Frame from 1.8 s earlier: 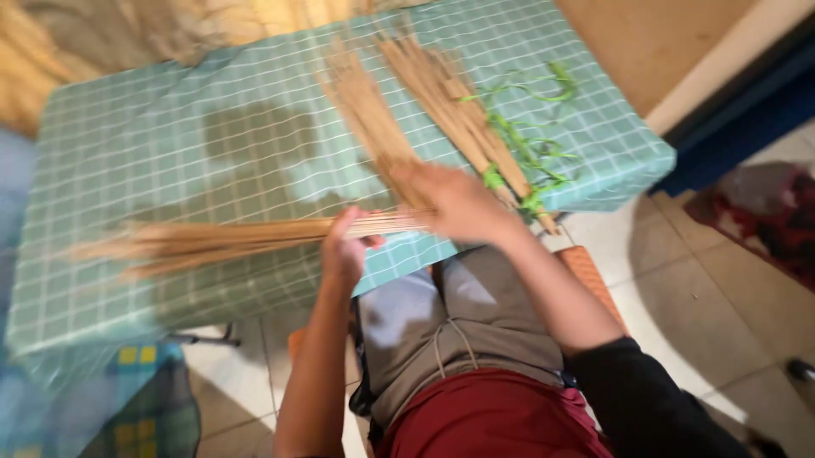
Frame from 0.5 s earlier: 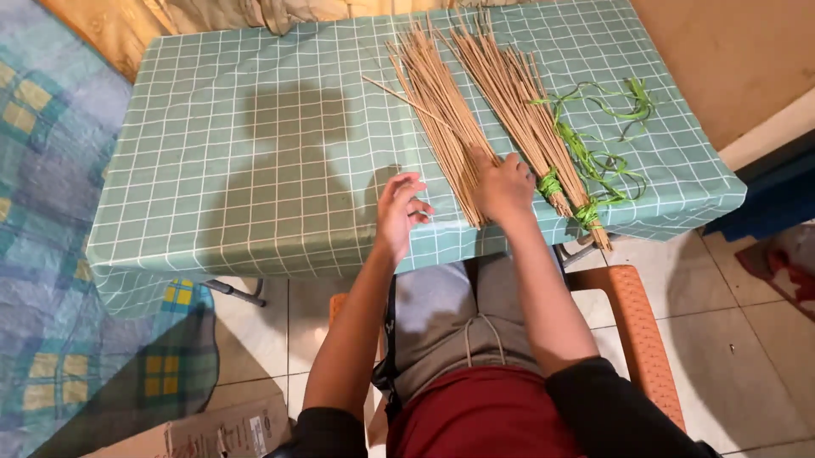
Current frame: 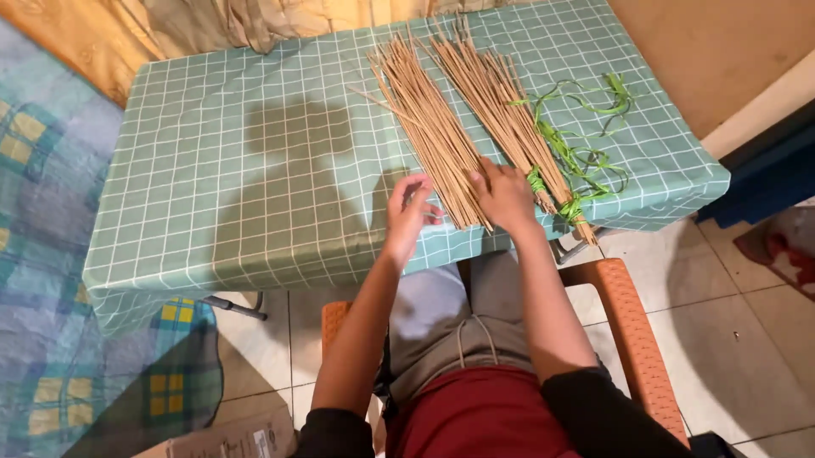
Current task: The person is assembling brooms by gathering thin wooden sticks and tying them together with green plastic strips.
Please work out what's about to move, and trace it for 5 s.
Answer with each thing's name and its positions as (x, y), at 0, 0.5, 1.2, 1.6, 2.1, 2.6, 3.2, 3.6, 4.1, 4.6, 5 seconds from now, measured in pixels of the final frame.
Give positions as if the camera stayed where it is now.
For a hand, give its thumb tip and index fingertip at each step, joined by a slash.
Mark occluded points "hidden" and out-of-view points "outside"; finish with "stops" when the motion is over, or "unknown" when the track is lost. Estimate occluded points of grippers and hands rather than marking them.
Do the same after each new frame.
bundle of wooden sticks: (485, 112) (485, 112) (486, 109) (461, 102) (343, 199) (330, 205) (328, 208) (338, 209) (321, 208) (325, 201) (317, 187)
green plastic strip: (536, 181) (536, 181) (528, 180) (521, 179) (466, 188) (468, 185) (471, 178) (475, 167) (554, 135) (558, 134) (540, 129)
left hand: (429, 185)/(428, 177) (449, 175)/(436, 163) (411, 189)/(412, 186) (414, 187)/(416, 184) (399, 178)/(410, 183) (411, 181)/(419, 182) (403, 182)/(414, 183) (399, 183)/(408, 184) (377, 179)/(385, 184) (391, 186)/(397, 192) (401, 183)/(411, 193)
right hand: (475, 172)/(482, 160) (469, 176)/(474, 160) (514, 181)/(521, 180) (508, 180)/(512, 170) (456, 201)/(465, 182) (471, 195)/(472, 189) (491, 185)/(491, 162) (476, 181)/(517, 139) (552, 136)/(565, 125) (576, 113)/(595, 101) (443, 209)/(439, 179)

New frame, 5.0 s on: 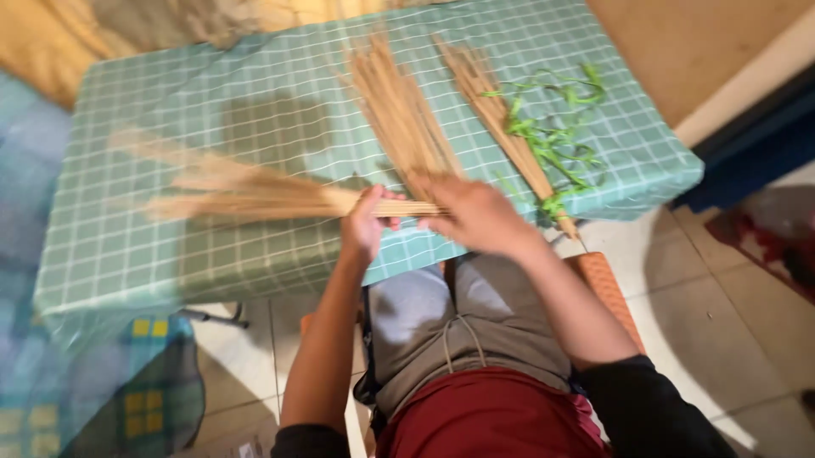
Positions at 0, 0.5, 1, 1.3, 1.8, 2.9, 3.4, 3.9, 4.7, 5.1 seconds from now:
bundle of wooden sticks: (287, 193) (277, 159) (286, 138) (408, 85) (433, 120) hidden hidden hidden hidden hidden
bundle of wooden sticks: (504, 134) (504, 134) (504, 134) (504, 134) (504, 134) (502, 129) (484, 117) (479, 107) (326, 174) (312, 188)
green plastic strip: (522, 127) (522, 127) (522, 127) (522, 127) (522, 127) (522, 127) (522, 127) (522, 127) (423, 159) (399, 169)
green plastic strip: (551, 206) (551, 206) (551, 206) (551, 206) (551, 206) hidden (531, 207) (511, 204) (477, 182) (462, 188)
pile of loose wooden sticks: (401, 125) (401, 125) (401, 125) (401, 125) (401, 125) (424, 132) (409, 135) stops
left hand: (376, 186)/(387, 196) (375, 177)/(396, 196) (390, 190)/(379, 176) (375, 182)/(374, 170) (392, 189)/(391, 178) (425, 180)/(406, 151) (382, 165)/(368, 155) (389, 148)/(386, 141) (394, 159)/(409, 163) (371, 174)/(386, 175)
right hand: (420, 214)/(414, 182) (411, 230)/(388, 201) (424, 222)/(399, 188) (468, 193)/(452, 135) (468, 190)/(458, 158) (512, 173)/(533, 169) (502, 170)/(514, 168) (490, 160)/(498, 152) (464, 187)/(459, 157) (547, 137)/(540, 127)

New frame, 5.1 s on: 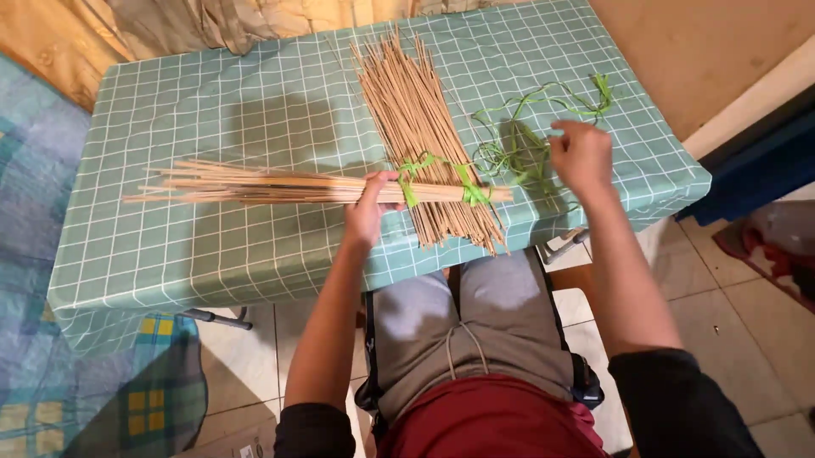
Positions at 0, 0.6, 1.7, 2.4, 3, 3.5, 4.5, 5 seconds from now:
bundle of wooden sticks: (325, 190) (322, 181) (337, 190) (340, 195) (338, 194) (354, 194) (356, 200) (327, 191)
green plastic strip: (413, 172) (422, 191) (532, 161) hidden hidden hidden hidden hidden
green plastic strip: (474, 192) (477, 221) (474, 203) (478, 185) (474, 187) (485, 184) (508, 184) (583, 150)
left hand: (383, 177)/(397, 178) (398, 184)/(408, 189) (381, 178)/(394, 182) (383, 176)/(397, 177) (381, 175)/(396, 178) (376, 174)/(393, 175) (395, 180)/(410, 183) (366, 173)/(379, 180)
right hand: (558, 143)/(551, 133) (441, 184)/(433, 183) (535, 182)/(530, 180) (483, 192)/(492, 175) (522, 173)/(521, 174) (488, 195)/(535, 143) (492, 196)/(520, 153) (553, 161)/(573, 150)

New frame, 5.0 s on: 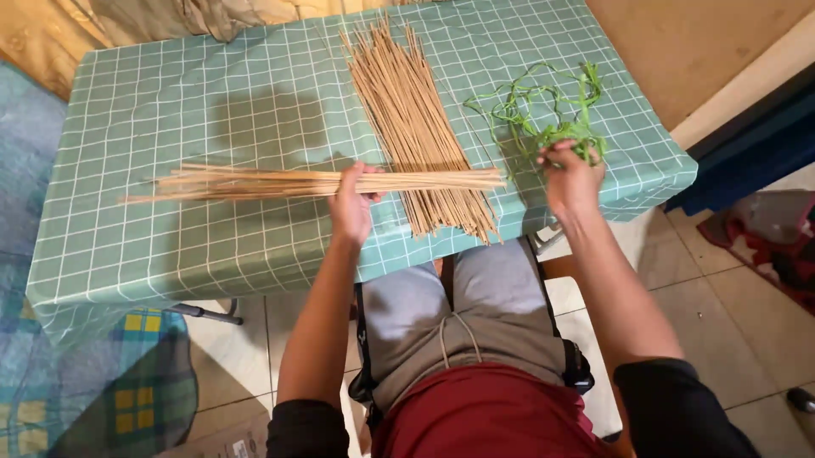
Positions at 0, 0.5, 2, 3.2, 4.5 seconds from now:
bundle of wooden sticks: (318, 183) (375, 180) (349, 176) (436, 115) (457, 123)
green plastic strip: (576, 140) (507, 158) (455, 201) (459, 238) (562, 199)
left hand: (358, 165)/(371, 172) (415, 183)/(432, 170) (389, 176)/(396, 188) (366, 213)/(384, 208) (356, 184)/(366, 176)
right hand: (546, 153)/(565, 141) (477, 153)/(515, 114) (459, 263)/(441, 246) (478, 171)/(487, 154) outside

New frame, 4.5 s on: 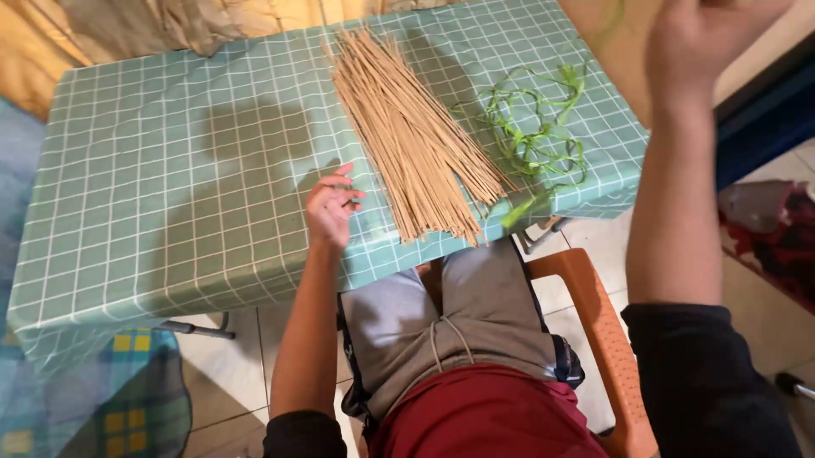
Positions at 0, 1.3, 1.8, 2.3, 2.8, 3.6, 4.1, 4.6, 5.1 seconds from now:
green plastic strip: (535, 201) (521, 176) (521, 176) (521, 176) hidden hidden hidden hidden hidden
small bunch of wooden sticks: hidden hidden hidden (419, 156) (403, 160) (390, 163) (366, 131) (341, 127) (358, 132)
left hand: (340, 193)/(349, 185) (349, 190)/(356, 181) (350, 190)/(359, 182) (363, 193)/(371, 187) (418, 194)/(429, 204) (402, 204)/(416, 213) (387, 200)/(406, 219) (363, 195)/(389, 204) (386, 196)/(407, 202)
right hand: outside (482, 162)/(485, 166) (456, 198)/(454, 201) (452, 206)/(458, 219) (444, 259)/(453, 269) (428, 265)/(430, 270) (432, 255)/(439, 260) (472, 219)/(475, 211) (470, 234)/(464, 228)

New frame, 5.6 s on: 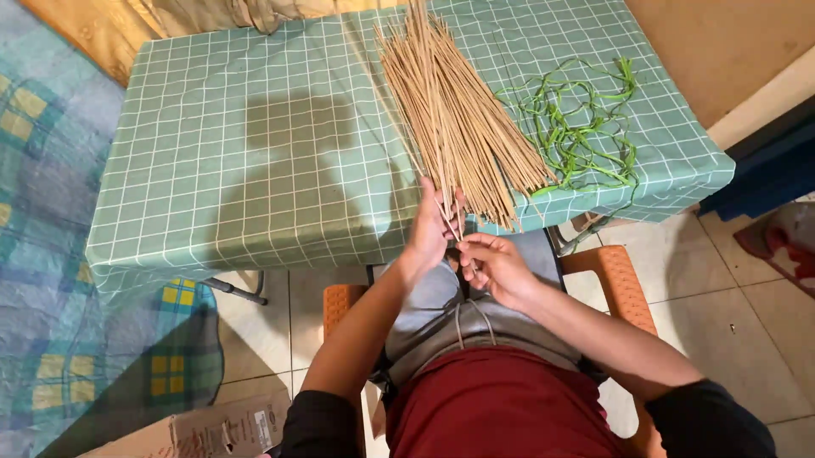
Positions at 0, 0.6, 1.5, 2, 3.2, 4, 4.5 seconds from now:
small bunch of wooden sticks: (433, 121) (419, 127) (459, 108) (402, 104) (452, 116) (447, 122) (436, 130)
left hand: (421, 177)/(462, 197) (426, 182)/(450, 206) (449, 189)/(462, 199) (406, 172)/(425, 195) (457, 194)/(471, 202) (452, 193)/(465, 209) (426, 183)/(455, 201)
right hand: (461, 247)/(458, 246) (453, 267)/(453, 257) (461, 257)/(470, 250) (511, 201)/(523, 205) (467, 250)/(467, 249) (459, 256)/(459, 256) (451, 274)/(461, 259)

